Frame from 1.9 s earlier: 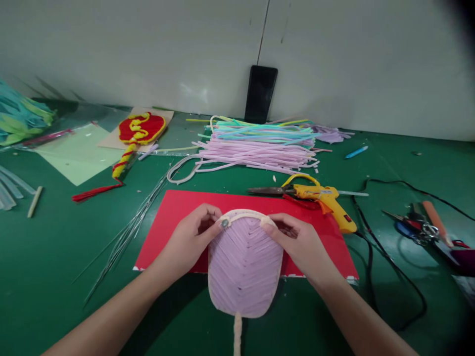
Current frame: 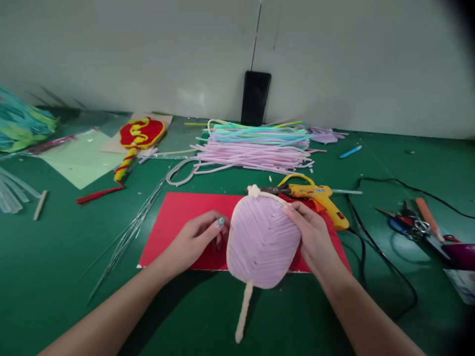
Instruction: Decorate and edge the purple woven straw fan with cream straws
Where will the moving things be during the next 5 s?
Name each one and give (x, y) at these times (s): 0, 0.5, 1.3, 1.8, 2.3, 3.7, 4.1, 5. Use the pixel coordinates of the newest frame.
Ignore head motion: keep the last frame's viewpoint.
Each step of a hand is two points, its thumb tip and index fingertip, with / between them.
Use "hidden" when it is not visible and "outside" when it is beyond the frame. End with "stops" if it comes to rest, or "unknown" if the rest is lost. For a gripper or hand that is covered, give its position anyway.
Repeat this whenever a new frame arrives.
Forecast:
purple woven fan with cream handle: (263, 241) (299, 266) (222, 249) stops
left hand: (224, 220)/(229, 232) (208, 213)/(240, 224) (201, 206)/(224, 201) (202, 207)/(224, 200) (202, 207)/(225, 201) stops
right hand: (285, 208)/(286, 216) (325, 311)/(325, 286) (265, 264)/(258, 246) (265, 265)/(257, 247) (265, 263)/(258, 246) (265, 263)/(258, 245) (265, 263)/(258, 246) (264, 265)/(259, 239)

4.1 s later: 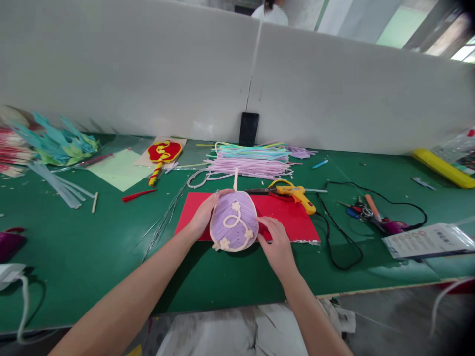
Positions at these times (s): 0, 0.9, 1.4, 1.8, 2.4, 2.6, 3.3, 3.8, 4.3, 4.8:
purple woven fan with cream handle: (234, 222) (234, 222) (234, 223) (235, 222) (236, 221) (236, 221) (235, 221) (239, 222) (250, 197) (235, 173)
curved cream straw trim with flower ends: hidden hidden hidden hidden hidden hidden hidden hidden (253, 206) (227, 137)
left hand: (222, 193)/(234, 192) (222, 193)/(234, 193) (222, 193)/(235, 191) (213, 190)/(233, 186) (218, 192)/(238, 193) (217, 191)/(238, 194) (220, 196)/(237, 194) (219, 193)/(239, 194) (215, 193)/(235, 189) (224, 202)/(227, 210)
right hand: (261, 232)/(256, 220) (261, 234)/(256, 215) (263, 233)/(256, 223) (264, 233)/(257, 223) (263, 233)/(261, 211) (264, 233)/(257, 220) (263, 233)/(258, 222) (269, 231)/(262, 221) (277, 201)/(277, 197) (258, 163)/(263, 166)

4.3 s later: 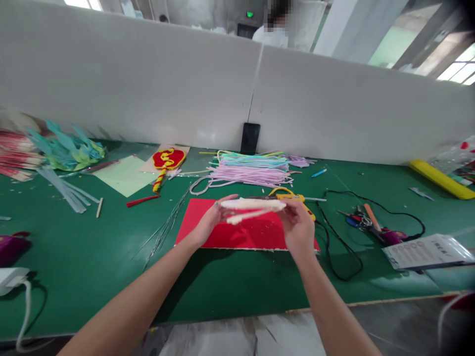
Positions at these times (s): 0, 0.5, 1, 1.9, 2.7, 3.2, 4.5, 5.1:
purple woven fan with cream handle: (252, 205) (238, 182) (245, 206) (265, 200) (260, 220) (266, 221) (264, 223) (273, 219)
curved cream straw trim with flower ends: (255, 214) (232, 149) (248, 179) (263, 209) hidden hidden hidden (285, 183)
left hand: (218, 201)/(238, 197) (227, 210)/(230, 217) (233, 214)/(236, 213) (224, 191)/(244, 198) (246, 236)/(239, 204) (263, 271)/(246, 203) (256, 263)/(227, 196) (248, 235)/(247, 224)
right hand: (279, 210)/(278, 206) (260, 173)/(265, 176) (265, 197)/(265, 200) (298, 205)/(297, 198) (290, 235)/(289, 235) (296, 233)/(290, 231) (290, 234)/(292, 237) (302, 207)/(301, 213)

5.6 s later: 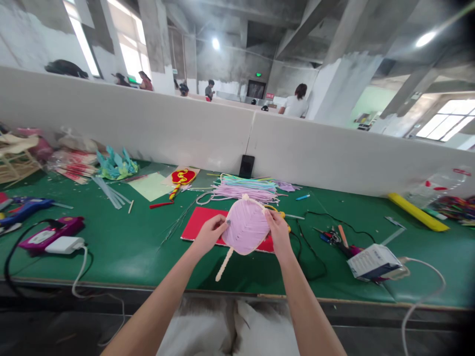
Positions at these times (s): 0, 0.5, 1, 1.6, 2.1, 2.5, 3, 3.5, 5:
purple woven fan with cream handle: (246, 226) (247, 226) (241, 215) (239, 222) (242, 216) (230, 226) (230, 230) (237, 233) (238, 234)
curved cream straw trim with flower ends: (257, 203) (258, 203) hidden hidden (251, 194) (238, 207) (234, 210) (237, 214) (239, 216)
left hand: (230, 223)/(227, 228) (230, 225)/(228, 228) (218, 218)/(220, 207) (219, 220)/(217, 198) (229, 209)/(231, 218) (225, 207)/(229, 209) (226, 212)/(225, 208) (230, 219)/(231, 215) (228, 216)/(229, 216)
right hand: (266, 212)/(263, 212) (266, 214)/(263, 216) (266, 232)/(258, 230) (261, 238)/(259, 231) (258, 204)/(258, 208) (243, 215)/(244, 222) (242, 217)/(241, 219) (245, 216)/(245, 222) (244, 217)/(244, 224)

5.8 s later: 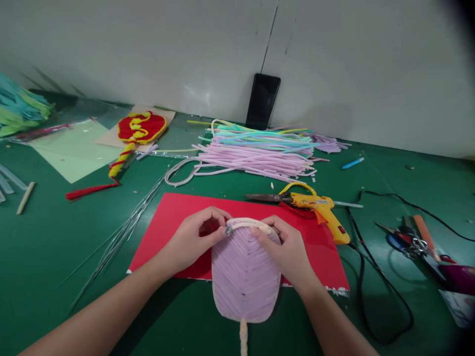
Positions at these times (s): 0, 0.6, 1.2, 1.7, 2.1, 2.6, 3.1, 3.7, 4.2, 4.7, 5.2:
right hand: (253, 231)/(256, 234) (253, 232)/(255, 235) (253, 232)/(257, 237) (253, 232)/(257, 236) (254, 230)/(255, 233) (253, 233)/(255, 236) (255, 228)/(259, 235) (256, 226)/(258, 231) (256, 225)/(259, 232) (263, 221)/(257, 229) (257, 227)/(256, 227)

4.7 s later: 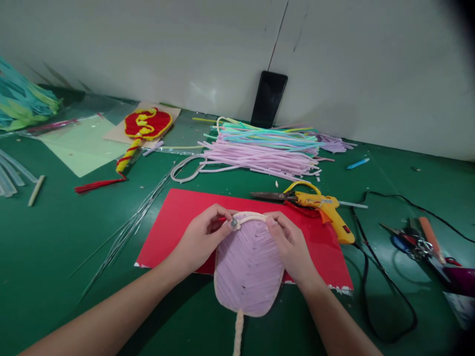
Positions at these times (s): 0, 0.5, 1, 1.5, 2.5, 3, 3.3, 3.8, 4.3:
left hand: (236, 223)/(231, 225) (232, 219)/(231, 222) (229, 218)/(234, 229) (233, 226)/(235, 231) (232, 224)/(230, 232) (232, 223)/(231, 232) (236, 222)/(233, 231) (233, 219)/(229, 228) (237, 225)/(233, 235)
right hand: (269, 218)/(262, 226) (262, 224)/(261, 224) (260, 227)/(259, 230) (262, 224)/(260, 227) (260, 226)/(259, 228) (260, 230)/(260, 230) (264, 224)/(263, 225) (275, 224)/(260, 223) (278, 234)/(267, 224)

